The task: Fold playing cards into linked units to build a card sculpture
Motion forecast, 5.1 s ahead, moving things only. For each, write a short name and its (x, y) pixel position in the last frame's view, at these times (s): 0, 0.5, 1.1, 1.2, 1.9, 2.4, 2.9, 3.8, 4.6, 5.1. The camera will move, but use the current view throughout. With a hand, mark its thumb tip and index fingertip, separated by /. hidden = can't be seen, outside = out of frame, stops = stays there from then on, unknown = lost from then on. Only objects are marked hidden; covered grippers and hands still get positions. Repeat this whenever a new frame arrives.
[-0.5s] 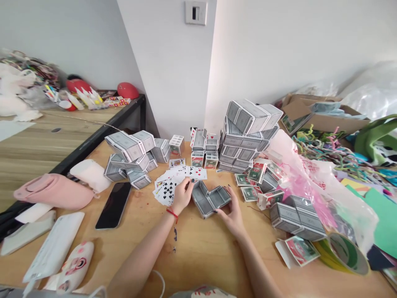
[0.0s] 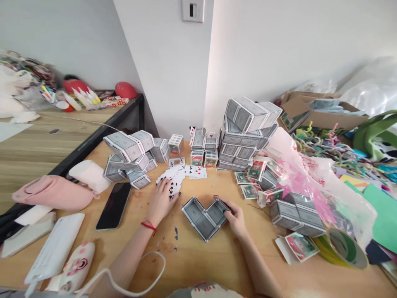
L-shaped card box: (207, 219) (213, 236) stops
pair of spade playing cards: (172, 190) (173, 190) (215, 174) (214, 175) (208, 175) (211, 175) stops
left hand: (177, 193)/(174, 181) (176, 195)/(177, 187) (214, 179)/(217, 167) (214, 181)/(215, 169) (203, 172)/(204, 173) (205, 175)/(207, 172) (205, 175)/(203, 179) (207, 176)/(209, 176) (205, 178)/(208, 175) (205, 175)/(203, 179)
right hand: (224, 213)/(217, 199) (218, 194)/(209, 201) (213, 177)/(213, 176) (213, 178)/(213, 176) (218, 172)/(217, 180) (213, 175)/(212, 175) (215, 177)/(214, 176) (215, 175)/(215, 178) (212, 178)/(214, 176) (212, 179)/(215, 174)

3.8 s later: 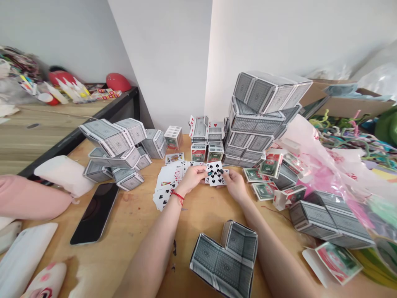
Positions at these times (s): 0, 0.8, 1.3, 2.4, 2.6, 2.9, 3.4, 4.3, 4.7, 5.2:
left hand: (211, 174)/(213, 173) (209, 176)/(213, 172) (210, 172)/(207, 177) (210, 173)/(204, 179) (209, 172)/(205, 180) (210, 175)/(212, 175) (213, 175)/(215, 176) (215, 176)/(213, 179) (212, 175)/(209, 180) (212, 174)/(209, 179)

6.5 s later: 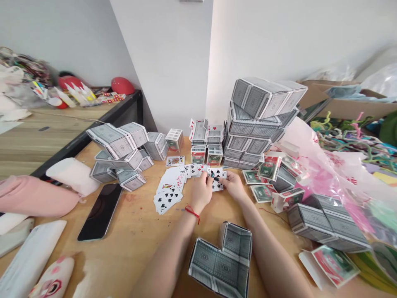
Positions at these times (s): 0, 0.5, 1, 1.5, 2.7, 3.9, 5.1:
pair of spade playing cards: (216, 178) (217, 175) (218, 176) (215, 180) (216, 174) (224, 172) (224, 174)
left hand: (211, 178)/(211, 182) (213, 171)/(212, 180) (213, 171)/(211, 183) (211, 174)/(210, 188) (211, 170)/(211, 181) (218, 176)/(215, 182) (221, 176)/(217, 183)
right hand: (218, 180)/(218, 178) (218, 178)/(220, 176) (219, 177)/(221, 177) (215, 179)/(217, 179) (217, 175)/(217, 176) (226, 171)/(224, 175) (229, 169)/(227, 163)

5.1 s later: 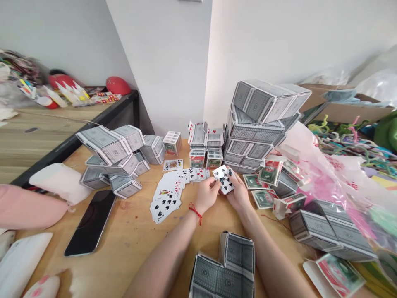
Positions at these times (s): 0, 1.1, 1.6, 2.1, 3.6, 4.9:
pair of spade playing cards: (224, 180) (224, 180) (221, 182) (219, 183) (216, 182) (212, 179)
left hand: (221, 182)/(217, 190) (218, 183)/(212, 189) (217, 183)/(210, 189) (214, 183)/(208, 189) (213, 179)/(206, 188) (211, 176)/(209, 182)
right hand: (230, 175)/(227, 167) (230, 174)/(222, 174) (226, 181)/(222, 180) (224, 181)/(219, 182) (218, 187)/(215, 190) (219, 183)/(218, 189)

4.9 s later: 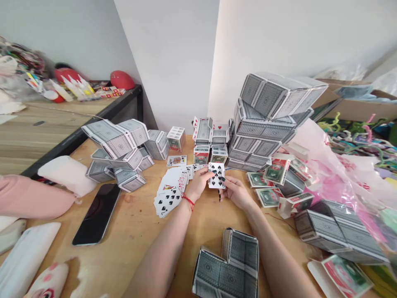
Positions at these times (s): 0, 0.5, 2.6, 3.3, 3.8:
right hand: (223, 180)/(222, 185) (218, 180)/(218, 181) (220, 183)/(215, 187) stops

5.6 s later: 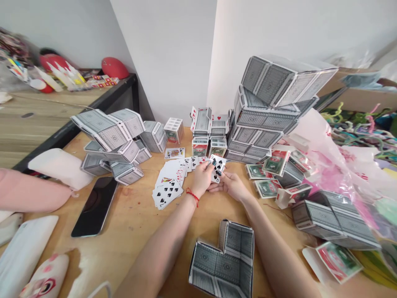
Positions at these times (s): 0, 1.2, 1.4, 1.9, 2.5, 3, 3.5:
left hand: (216, 164)/(216, 170) (223, 175)/(223, 170) (223, 174)/(221, 171) (223, 169)/(217, 173) (212, 159)/(216, 160) (212, 166)/(212, 163) (214, 166)/(214, 161)
right hand: (219, 174)/(213, 178) (212, 178)/(213, 191) (211, 178)/(213, 191) (212, 177)/(214, 191) (221, 171)/(220, 181) (221, 171)/(218, 171) (227, 168)/(224, 163)

